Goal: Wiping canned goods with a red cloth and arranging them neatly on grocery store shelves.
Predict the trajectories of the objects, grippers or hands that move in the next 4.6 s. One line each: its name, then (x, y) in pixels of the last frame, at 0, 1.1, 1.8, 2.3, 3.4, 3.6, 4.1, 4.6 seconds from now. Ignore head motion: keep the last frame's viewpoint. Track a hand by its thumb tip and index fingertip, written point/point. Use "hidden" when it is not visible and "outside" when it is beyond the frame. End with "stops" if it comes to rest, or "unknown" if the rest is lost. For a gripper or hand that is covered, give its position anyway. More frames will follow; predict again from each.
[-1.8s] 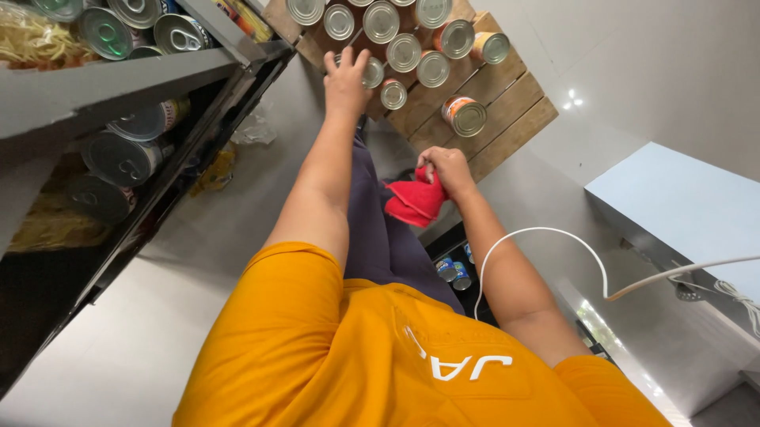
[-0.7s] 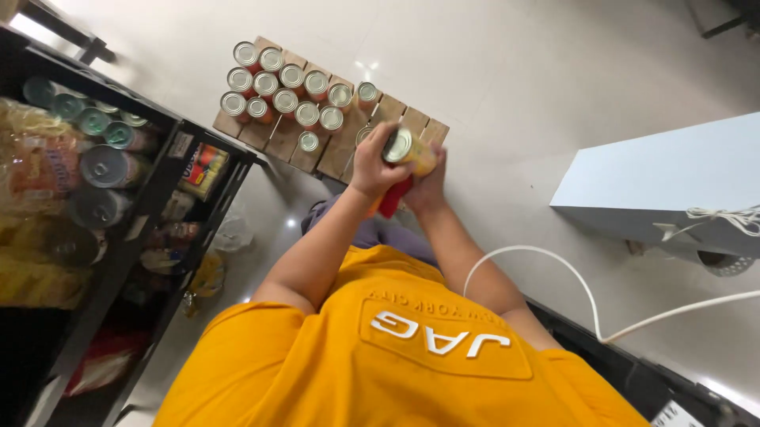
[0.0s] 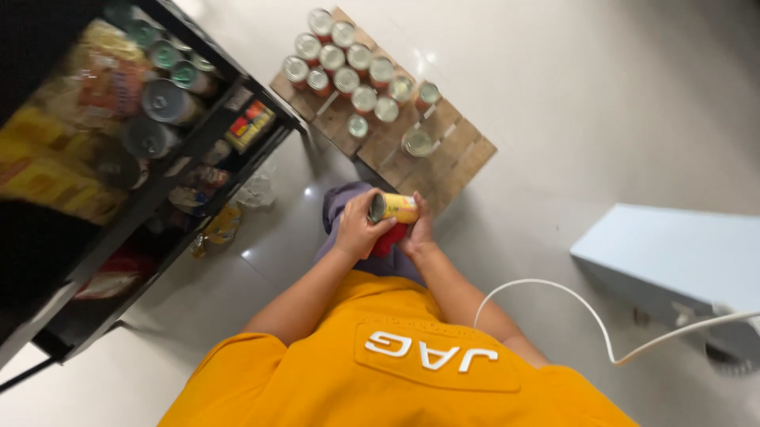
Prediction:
red cloth: (389, 238) (254, 237) (20, 362) outside outside outside (577, 341) (527, 365)
yellow-orange food can: (393, 209) (132, 301) outside (40, 415) hidden hidden (564, 334) (501, 395)
yellow-orange food can: hidden (343, 132) (172, 217) (282, 321) (452, 315) (442, 298) (473, 316) (408, 370)
left hand: (397, 221)/(381, 191) (71, 309)/(115, 274) outside outside/(1, 404) outside outside (633, 364)/(672, 334) (603, 404)/(597, 405)
right hand: (416, 193)/(399, 197) (322, 180)/(271, 186) (53, 320)/(26, 308) (198, 374)/(188, 364) (484, 327)/(441, 310) (513, 326)/(480, 286) (609, 364)/(545, 305) (504, 419)/(481, 390)

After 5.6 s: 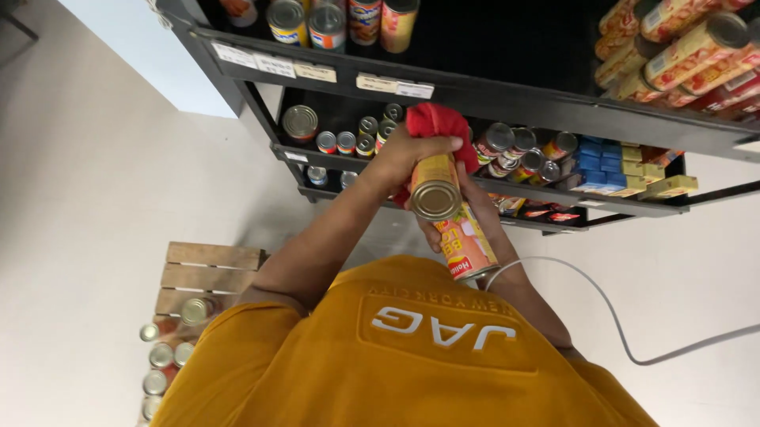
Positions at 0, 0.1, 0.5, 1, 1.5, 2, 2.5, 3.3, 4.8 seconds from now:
red cloth: (439, 128) (450, 119) (407, 109) (397, 157) (372, 69) (382, 69) (474, 87) (464, 55) (448, 131)
yellow-orange food can: (436, 187) (453, 177) (448, 153) (427, 113) (383, 31) (396, 36) stops
yellow-orange food can: (464, 243) (486, 235) (479, 209) (469, 162) (447, 146) (437, 120) (452, 127) (476, 140) (488, 110)
left hand: (459, 147)/(449, 129) (477, 130)/(461, 119) (392, 92)/(403, 106) (421, 142)/(434, 65) (391, 43)/outside (404, 41)/(412, 3) (491, 144)/(502, 89) (452, 29)/(462, 28) (464, 117)/(467, 114)
right hand: (473, 151)/(414, 197) (489, 143)/(433, 189) (476, 149)/(454, 164) (460, 96)/(421, 123) (446, 91)/(425, 102) (454, 107)/(423, 106) (457, 81)/(450, 86) (493, 107)/(485, 123) (451, 127)/(453, 125)

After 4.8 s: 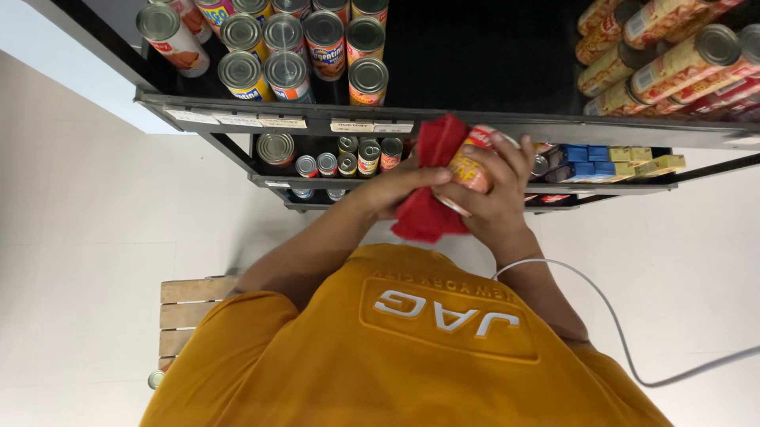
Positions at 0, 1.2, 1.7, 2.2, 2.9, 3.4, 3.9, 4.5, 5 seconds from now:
red cloth: (432, 180) (333, 111) (291, 155) (320, 333) (220, 419) (202, 400) (200, 407) (187, 391) (158, 397)
yellow-orange food can: (473, 166) (439, 49) (407, 13) hidden hidden hidden hidden hidden hidden
orange Holiday beef loaf can: hidden hidden hidden (228, 404) (228, 404) (224, 409) (172, 397) (164, 364) (124, 362)
yellow-orange food can: (158, 380) (158, 380) (158, 380) (158, 380) (158, 380) (158, 380) (158, 380) (133, 405) (88, 380)
left hand: (448, 171)/(450, 155) (348, 110)/(324, 80) (292, 156)/(288, 136) (322, 328)/(290, 326) outside (226, 402)/(227, 417) outside (128, 412)/(94, 419) (52, 411)/(31, 397)
right hand: (435, 185)/(437, 185) (423, 89)/(447, 33) (408, 42)/outside (320, 309)/(298, 280) (215, 418)/(205, 406) (179, 404)/(196, 391) (184, 414)/(169, 402) (167, 388)/(164, 370) (136, 393)/(110, 377)

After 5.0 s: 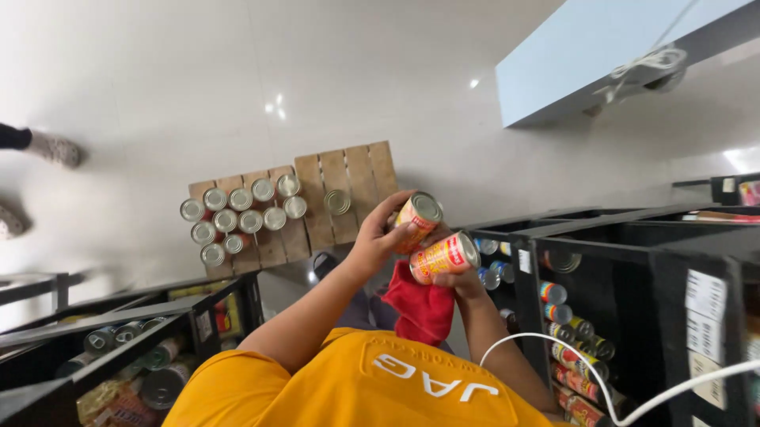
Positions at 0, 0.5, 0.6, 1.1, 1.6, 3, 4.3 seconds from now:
red cloth: (420, 304) (546, 412) outside (498, 317) outside outside outside
orange Holiday beef loaf can: (444, 257) (601, 363) (625, 380) outside outside outside outside
yellow-orange food can: (416, 219) (578, 280) (613, 293) (606, 353) (497, 378) outside outside
left hand: (423, 234)/(419, 195) (570, 420)/(573, 306) outside/(572, 320) (511, 315)/(510, 271) outside outside outside
right hand: (421, 280)/(423, 243) (568, 385)/(586, 331) (581, 388)/(617, 347) outside/(628, 421) outside/(527, 414) outside outside

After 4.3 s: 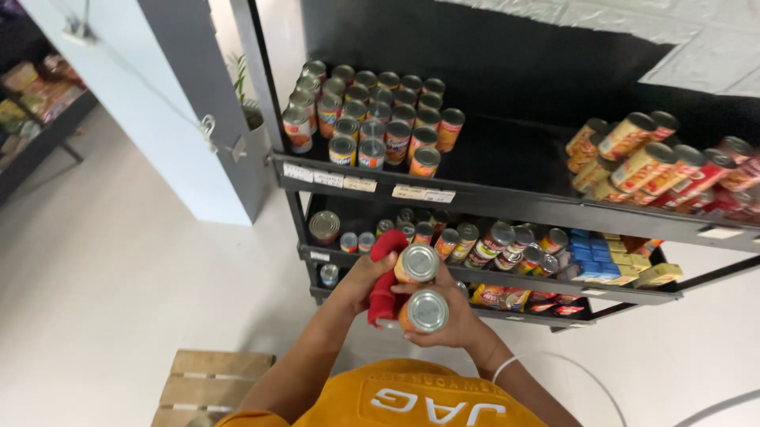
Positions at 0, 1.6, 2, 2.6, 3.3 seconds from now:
red cloth: (385, 279) hidden (492, 264) (472, 262) (352, 266)
orange Holiday beef loaf can: (424, 312) hidden hidden (504, 229) (459, 264)
yellow-orange food can: (416, 266) hidden (498, 229) (523, 201) (442, 227)

